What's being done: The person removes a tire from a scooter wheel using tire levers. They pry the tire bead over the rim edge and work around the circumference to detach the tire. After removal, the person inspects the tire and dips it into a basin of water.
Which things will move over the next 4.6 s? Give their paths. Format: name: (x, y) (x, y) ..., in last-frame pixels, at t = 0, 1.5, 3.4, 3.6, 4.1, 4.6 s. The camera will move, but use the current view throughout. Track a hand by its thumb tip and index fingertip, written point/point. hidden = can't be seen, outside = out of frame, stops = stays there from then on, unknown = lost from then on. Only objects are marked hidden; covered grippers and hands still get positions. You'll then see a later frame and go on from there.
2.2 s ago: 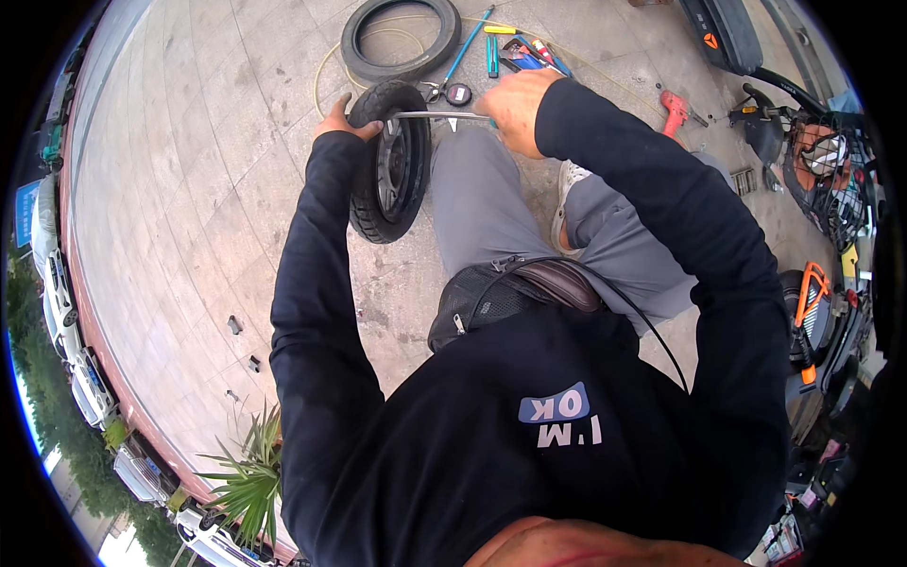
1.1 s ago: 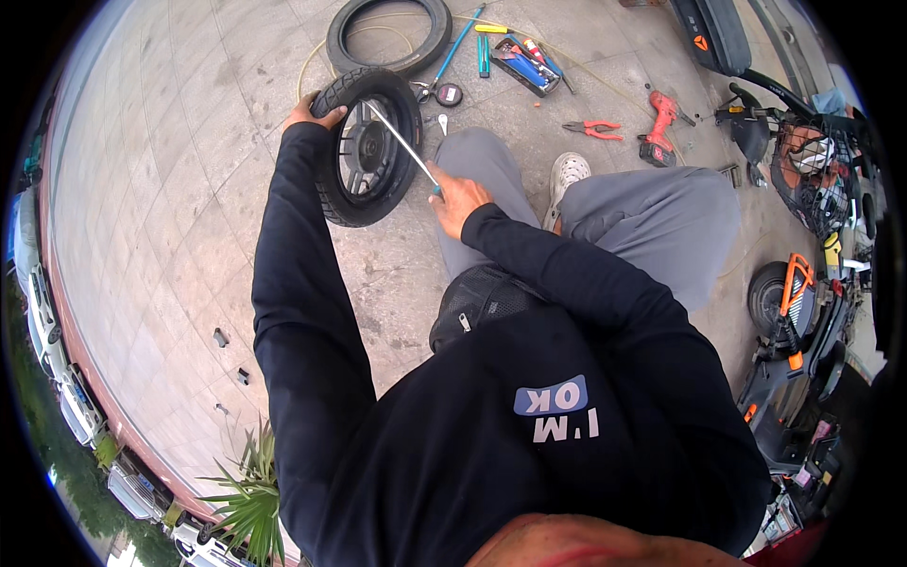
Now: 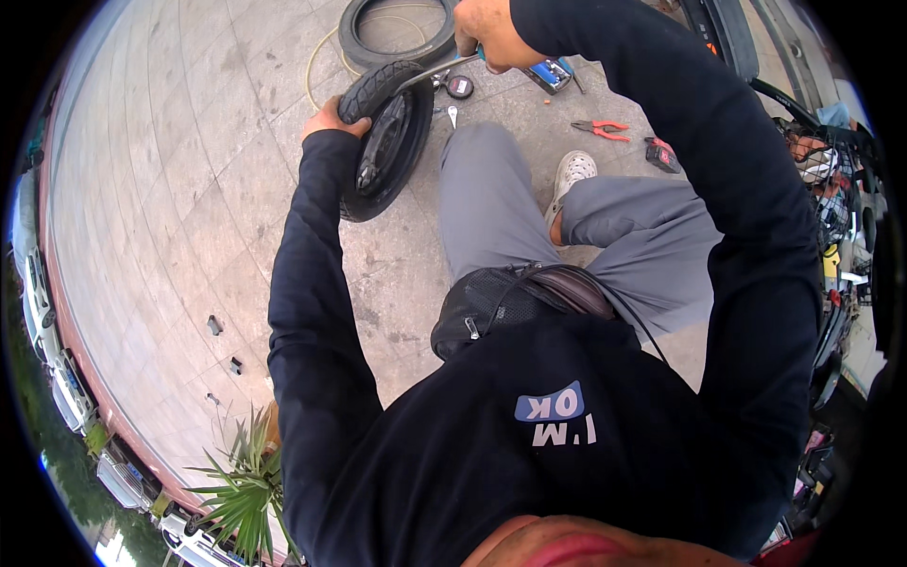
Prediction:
black treaded scooter tire: (385, 139) (379, 123) (348, 137) (374, 152) (397, 181) (411, 193)
black spoked wheel rim: (377, 149) (386, 125) (357, 135) (389, 161) (380, 174) (393, 185)
teal-handled tire lever: (445, 67) (454, 127) (511, 27) outside (346, 95) (377, 123)
left hand: (366, 122)/(340, 100) (352, 117)/(321, 95) (341, 126)/(293, 118) (376, 174)/(327, 153) (409, 241)/(360, 222) (435, 236)/(397, 208)
right hand: (488, 71)/(495, 58) (496, 177)/(478, 144) (574, 22)/(560, 16) outside outside (318, 21)/(316, 42)

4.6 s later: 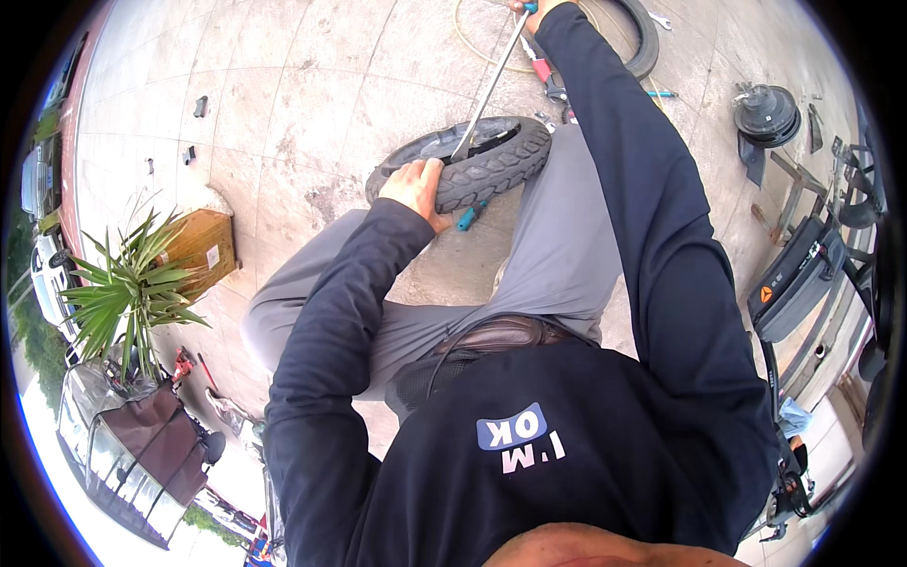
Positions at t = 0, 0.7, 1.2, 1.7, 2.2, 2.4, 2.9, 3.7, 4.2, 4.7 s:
black treaded scooter tire: (461, 166) (464, 177) (459, 182) (457, 189) (459, 162) (460, 150) (464, 118) (511, 101) (496, 98) (489, 108)
black spoked wheel rim: (453, 145) (453, 153) (457, 157) (463, 158) (464, 136) (468, 115) (478, 83) (508, 64) (494, 56) (482, 59)
teal-handled tire lever: (495, 81) (479, 99) (543, 140) (534, 148) (534, 236) (482, 202) (466, 173) (512, 143) (485, 128) (477, 131)
left hand: (444, 217)/(437, 166) (452, 229)/(445, 185) (444, 234)/(445, 193) (436, 245)/(441, 213) (447, 205)/(451, 158) (447, 183)/(456, 128) (442, 143)/(462, 87) (468, 117)/(477, 52) (463, 88)/(458, 34) (471, 47)/(442, 40)
right hand: outside outside (630, 66)/(607, 70) (618, 65)/(598, 70) (499, 298)/(507, 185) (435, 390)/(440, 312) (419, 303)/(422, 290) (494, 219)/(520, 168) (470, 206)/(500, 150) (490, 212)/(500, 157)

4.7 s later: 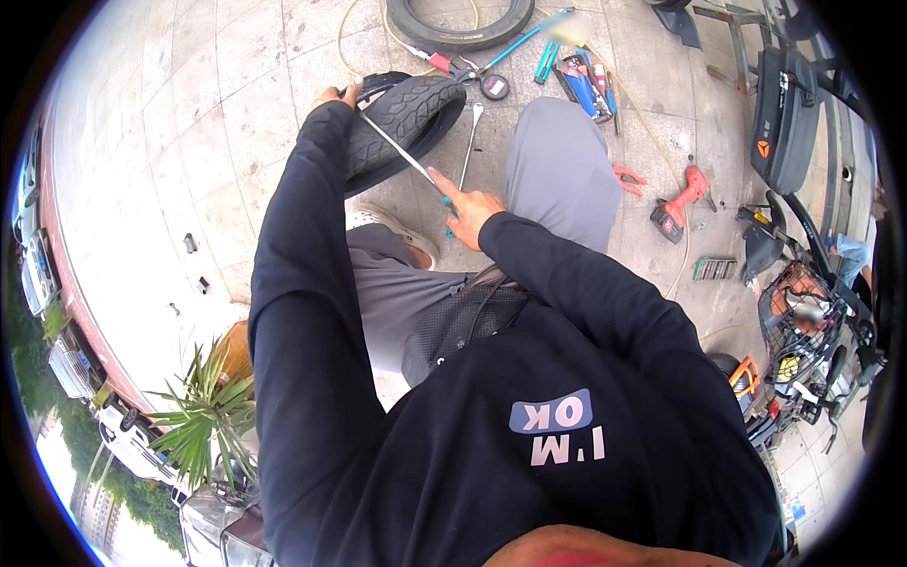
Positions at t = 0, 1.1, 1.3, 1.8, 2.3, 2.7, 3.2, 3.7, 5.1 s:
black treaded scooter tire: (402, 130) (402, 137) (408, 126) (397, 127) (397, 127) (376, 162) (316, 104) (307, 107) (327, 120)
black spoked wheel rim: (380, 86) (386, 92) (392, 78) (393, 35) (354, 74) (337, 82) stops
teal-handled tire lever: (405, 155) (425, 118) (429, 138) (378, 96) (542, 61) (563, 120) hidden hidden hidden
left hand: (365, 82)/(341, 88) (347, 81)/(338, 100) (355, 66)/(341, 84) (338, 63)/(347, 75) (347, 73)/(348, 82) (368, 147)/(350, 140) (146, 279)/(180, 176) (292, 141)/(292, 137) (200, 291)/(105, 270)
right hand: (455, 214)/(436, 164) (474, 135)/(451, 123) (478, 191)/(456, 167) (415, 156)/(406, 113) (556, 113)/(566, 95) (580, 176)/(591, 161) outside unknown

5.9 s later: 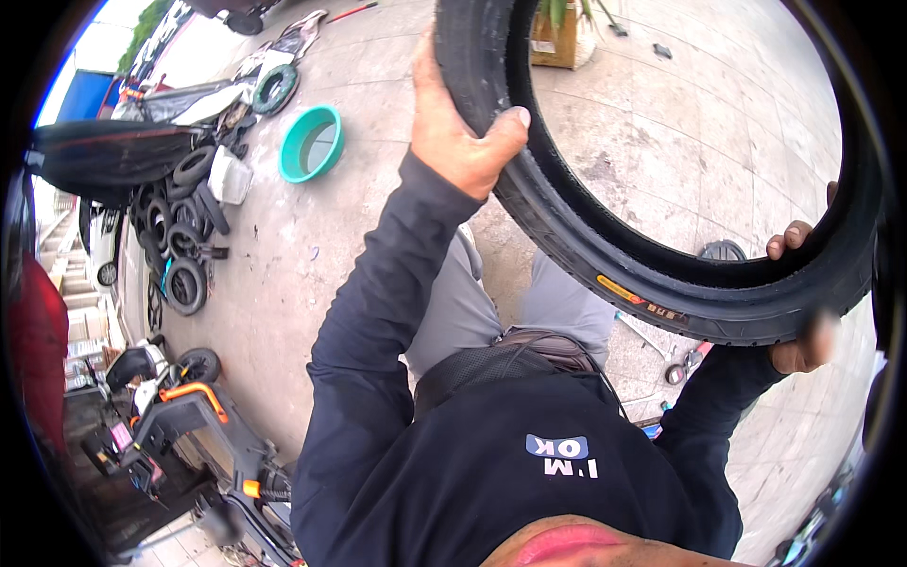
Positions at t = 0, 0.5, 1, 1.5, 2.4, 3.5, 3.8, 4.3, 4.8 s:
black treaded scooter tire: (666, 142) (316, 110) (257, 239) (292, 257) (320, 255) (309, 236) (309, 236) (310, 242) (311, 245)
left hand: (523, 120)/(447, 29) (234, 159)/(251, 150) (233, 232)/(218, 255) (258, 251)/(246, 273) (264, 246)/(267, 268) (264, 218)/(258, 235) (264, 214)/(257, 232) (262, 218)/(258, 238) (263, 219)/(258, 240)
right hand: (813, 320)/(824, 196) (381, 38)/(375, 23) (326, 148)/(329, 137) (331, 151)/(339, 147) (291, 230)/(291, 246) (341, 249)/(342, 249) (288, 226)/(293, 239) (274, 225)/(278, 236) (279, 228)/(285, 239)

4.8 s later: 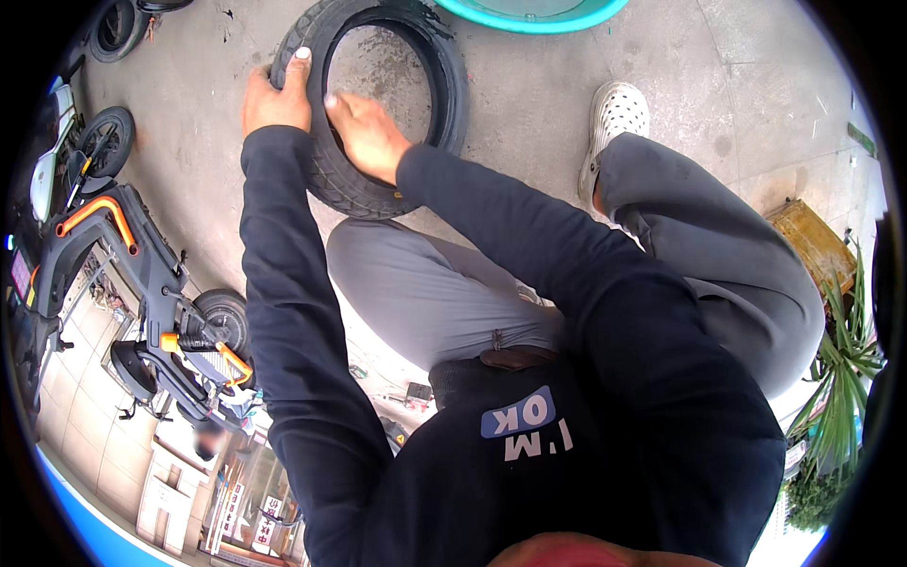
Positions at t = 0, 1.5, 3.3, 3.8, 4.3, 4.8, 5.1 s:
black treaded scooter tire: (373, 102) (352, 100) (349, 108) (354, 91) (356, 80) (361, 76) (366, 76)
left hand: (310, 43)/(271, 59) (324, 77)/(288, 75) (286, 81)/(262, 84) (311, 43)/(273, 52) (319, 26)/(281, 34) (315, 31)/(281, 41) (319, 36)/(284, 52)
right hand: (340, 97)/(338, 117) (378, 45)/outside (442, 33)/(396, 35) (437, 165)/(413, 125) (450, 49)/(407, 31) outside (393, 11)/(408, 5)

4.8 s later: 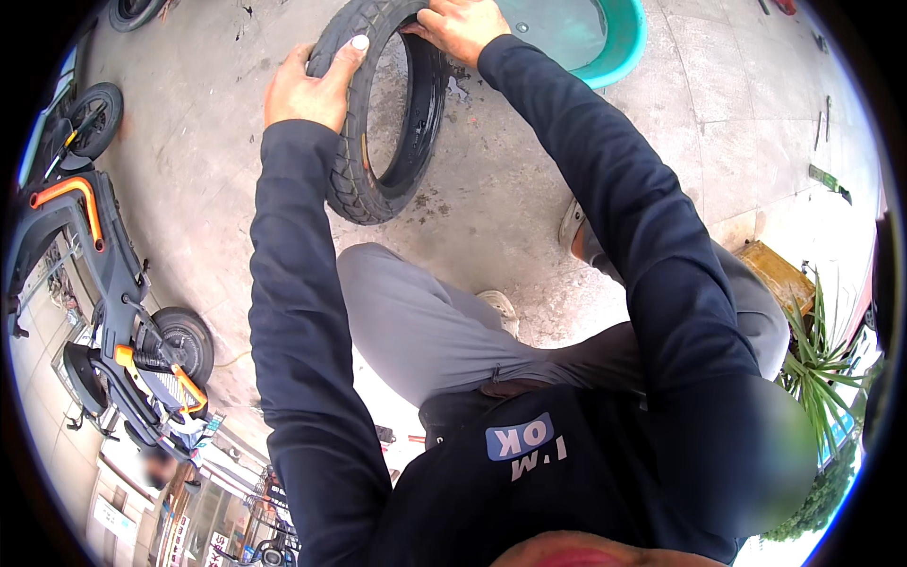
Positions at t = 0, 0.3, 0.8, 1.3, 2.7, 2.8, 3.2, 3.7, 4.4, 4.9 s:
black treaded scooter tire: (380, 105) (380, 107) (412, 149) (331, 161) (346, 161) (348, 162) (341, 151) (360, 127) (356, 113) (358, 113)
left hand: (360, 46)/(313, 50) (363, 52)/(312, 63) (328, 192)/(335, 115) (252, 131)/(225, 120) (308, 136)/(267, 114) (314, 134)/(270, 111) (295, 103)/(260, 89) (326, 56)/(285, 53) (324, 25)/(288, 21) (326, 25)/(285, 28)
right hand: (418, 35)/(426, 19) (410, 47)/(424, 44) (561, 30)/(570, 32) (315, 44)/(310, 53) (406, 151)/(399, 146) (412, 125)/(402, 121) (426, 180)/(390, 149) (439, 85)/(393, 84) (389, 83)/(396, 68) (391, 54)/(397, 47)

